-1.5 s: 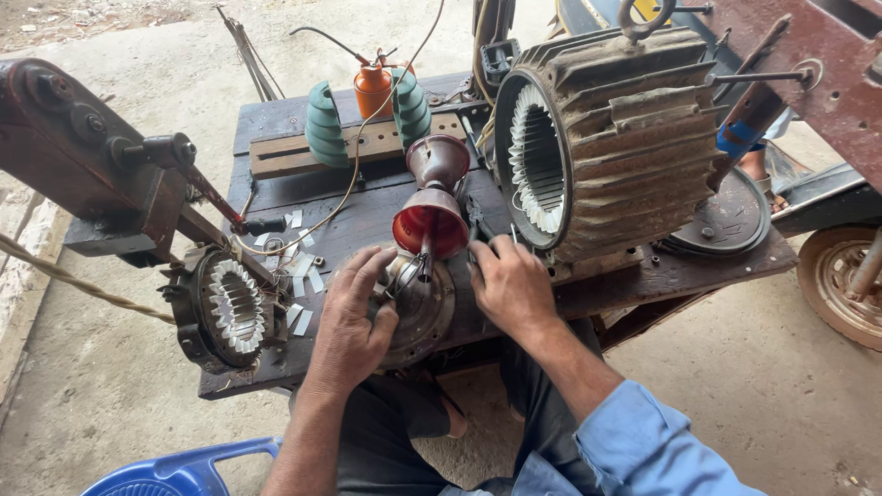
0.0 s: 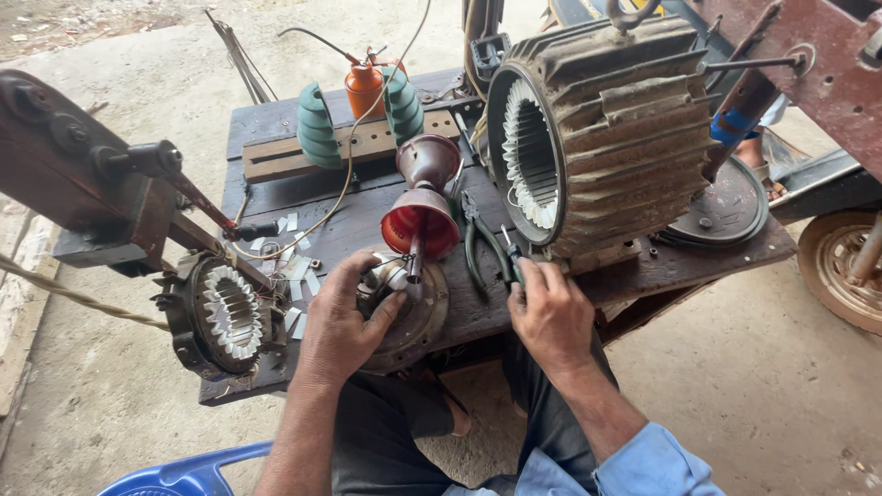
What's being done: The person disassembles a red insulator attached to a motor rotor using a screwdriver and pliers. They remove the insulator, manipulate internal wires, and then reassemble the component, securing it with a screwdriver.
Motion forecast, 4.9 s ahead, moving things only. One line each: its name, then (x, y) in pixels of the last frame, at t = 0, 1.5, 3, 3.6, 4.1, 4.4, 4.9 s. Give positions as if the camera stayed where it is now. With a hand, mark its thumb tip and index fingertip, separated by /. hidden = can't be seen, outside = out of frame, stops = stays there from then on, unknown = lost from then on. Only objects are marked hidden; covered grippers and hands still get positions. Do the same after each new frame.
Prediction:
red double-cone fan canopy and rod assembly: (425, 196) (426, 191) (413, 191) (408, 184) stops
short screwdriver with green and black handle: (515, 260) (432, 320) (440, 295) (440, 281) (442, 284) (444, 278) (440, 286)
left hand: (397, 293)/(375, 258) (398, 294)/(375, 256) (397, 301)/(372, 246) (395, 312)/(369, 251) (403, 319)/(372, 259) stops
right hand: (513, 286)/(521, 259) (431, 333)/(427, 321) (455, 287)/(453, 283) (450, 289)/(461, 274) (464, 267)/(457, 266) (468, 272)/(457, 267) (458, 274)/(451, 277)

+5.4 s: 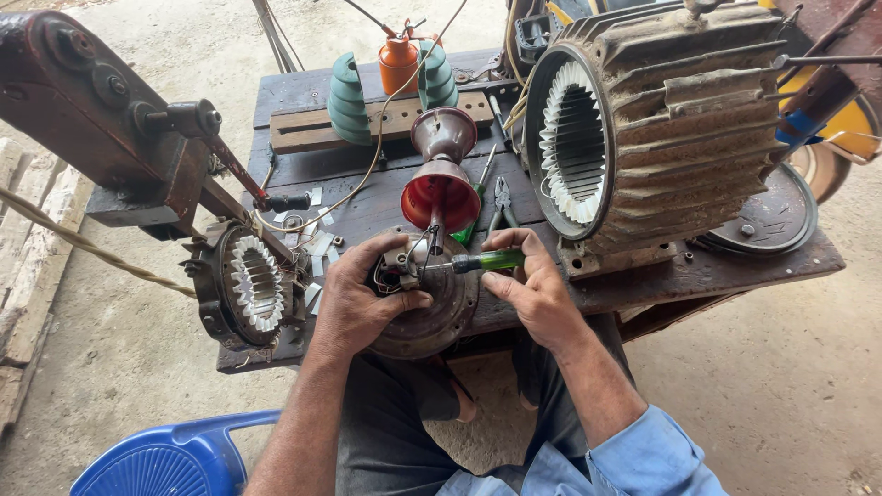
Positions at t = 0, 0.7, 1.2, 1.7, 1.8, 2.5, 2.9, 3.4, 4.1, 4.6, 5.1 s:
round metal fan motor housing: (420, 299) (420, 302) (421, 303) (421, 301) (421, 302) (420, 298) (419, 298) (421, 299) (416, 312) (414, 318) (409, 319)
short screwdriver with green and black handle: (474, 262) (476, 270) (472, 276) (475, 274) (471, 283) (473, 276) (470, 275) (469, 281) (436, 318) (424, 321) (423, 318)
left hand: (432, 306)/(408, 241) (430, 309)/(410, 243) (431, 311)/(412, 245) (429, 308)/(409, 244) (430, 308)/(411, 243) (424, 294)/(409, 234) (415, 290)/(401, 233) (420, 286)/(391, 231) (406, 297)/(394, 232) stops
right hand: (491, 273)/(493, 257) (494, 283)/(496, 260) (493, 264)/(479, 260) (490, 287)/(490, 261) (495, 264)/(481, 270) (493, 281)/(493, 264) (490, 273)/(482, 267) (478, 288)/(478, 275) (419, 292)/(425, 276) (415, 288)/(403, 271) (411, 281)/(407, 271)

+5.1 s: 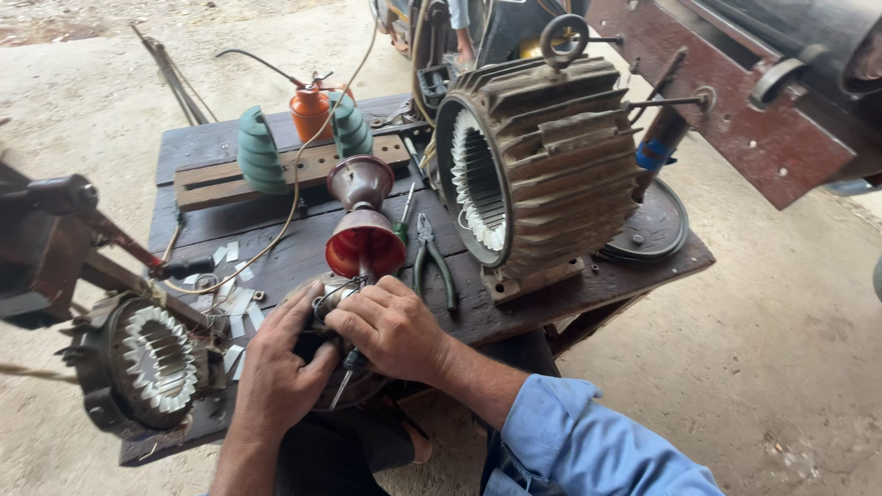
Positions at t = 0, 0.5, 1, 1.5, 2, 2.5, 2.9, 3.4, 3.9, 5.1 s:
red double-cone fan canopy and rod assembly: (364, 212) (361, 212) (359, 209) (346, 215) stops
round metal fan motor housing: (342, 366) (342, 362) (343, 339) (341, 342) (344, 336) stops
short screwdriver with green and black handle: (353, 365) (352, 360) (580, 329) (604, 260) (574, 332) (405, 359) (391, 350) (388, 340) (387, 336) (456, 271)
left hand: (333, 349)/(320, 282) (334, 346)/(314, 283) (335, 343)/(305, 289) (344, 341)/(298, 307) (347, 345)/(303, 305) (350, 335)/(326, 323) (352, 334)/(330, 328) (349, 333)/(334, 330) (350, 333)/(337, 331) (342, 335)/(332, 332)
right hand: (338, 328)/(332, 318) (340, 332)/(338, 316) (554, 302)/(577, 295) (601, 263)/(614, 241) (558, 334)/(565, 320) (412, 373)/(411, 359) (392, 359)/(393, 349) (393, 346)/(390, 348) (385, 349)/(392, 320) (448, 290)/(440, 266)

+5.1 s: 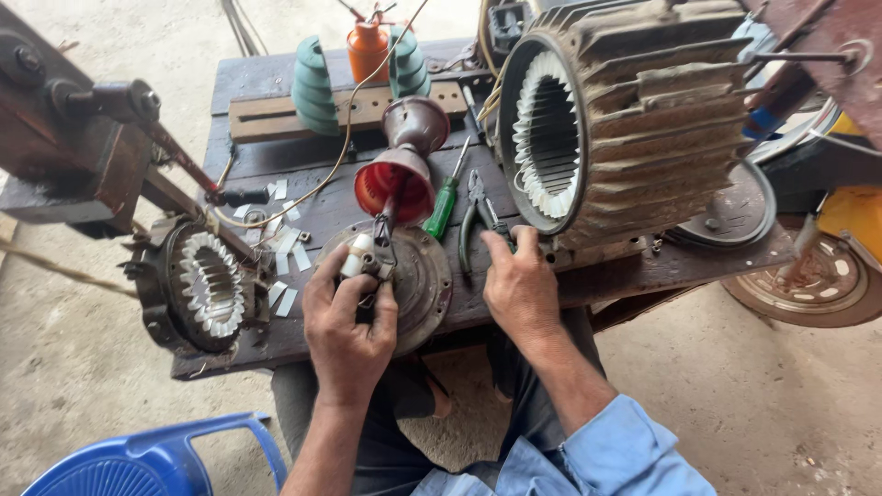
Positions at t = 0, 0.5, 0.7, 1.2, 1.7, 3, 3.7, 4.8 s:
short screwdriver with green and black handle: (507, 237) (692, 230) (696, 228) (708, 224) stops
pliers with dark green handles: (478, 214) (478, 214) (478, 214) (478, 214) (493, 253) (441, 308) (448, 317) (438, 300)
left hand: (386, 289)/(376, 284) (382, 288)/(368, 283) (384, 287)/(369, 282) (390, 291)/(375, 285) (389, 295)/(373, 288) (392, 300)/(373, 263) (389, 299)/(371, 274) (384, 307)/(377, 294)
right hand: (495, 256)/(490, 231) (683, 246)/(687, 232) (678, 214)/(686, 200) (467, 280)/(484, 260) (497, 271)/(497, 266) (465, 341)/(485, 336) (473, 351)/(475, 325) (469, 325)/(485, 317)

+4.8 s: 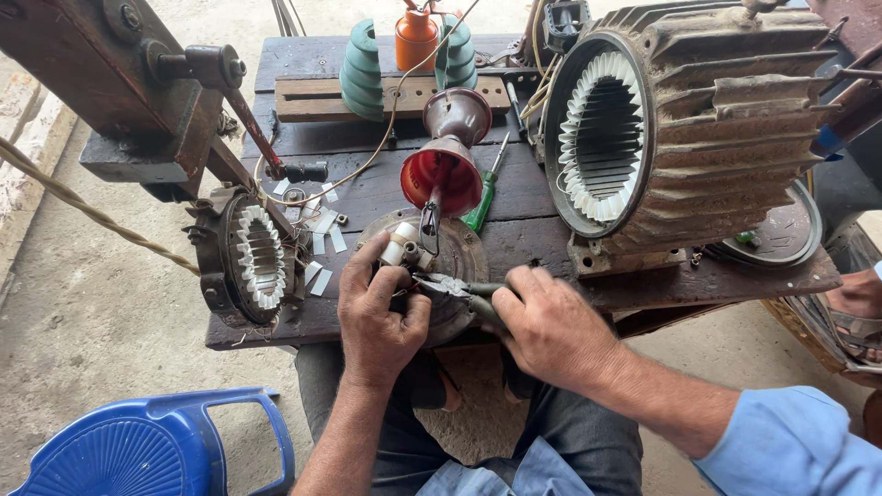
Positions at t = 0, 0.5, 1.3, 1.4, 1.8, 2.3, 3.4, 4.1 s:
red double-cone fan canopy and rod assembly: (448, 147) (450, 150) (462, 159) (462, 159) (446, 152) stops
pliers with dark green handles: (469, 292) (515, 307) (507, 284) (519, 316) stops
left hand: (413, 294)/(408, 281) (410, 296)/(394, 280) (400, 289)/(389, 283) (403, 294)/(392, 286) (403, 307)/(391, 300) (402, 307)/(400, 292) (414, 295)/(407, 277) (412, 299)/(414, 280)
right hand: (495, 321)/(511, 314) (518, 340)/(526, 317) (482, 300)/(497, 276) (461, 311)/(469, 291) (433, 310)/(433, 295) (420, 319)/(419, 285) (426, 300)/(431, 274) (425, 303)/(429, 282)

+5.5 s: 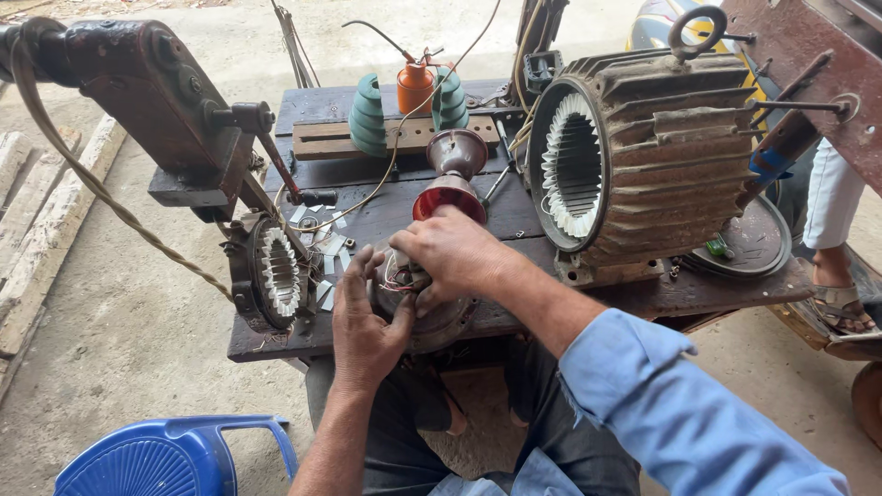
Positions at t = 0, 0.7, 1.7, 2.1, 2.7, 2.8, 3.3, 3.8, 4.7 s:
red double-cone fan canopy and rod assembly: (452, 180) (457, 178) (463, 184) (471, 192) (488, 201) (488, 199) (491, 198) (489, 196) (506, 194)
left hand: (406, 299)/(368, 253) (416, 299)/(385, 250) (413, 291)/(375, 249) (417, 288)/(419, 267) (413, 310)/(421, 282) (414, 303)/(423, 281) (414, 294)/(424, 278) (421, 292)/(425, 285) (418, 305)/(402, 279)
right hand: (425, 310)/(397, 240) (434, 292)/(400, 251) (425, 272)/(417, 205) (464, 296)/(420, 249) (452, 314)/(451, 294) (449, 312)/(456, 302) (464, 325)/(471, 322) (473, 303)/(481, 309) (493, 275)/(514, 237)

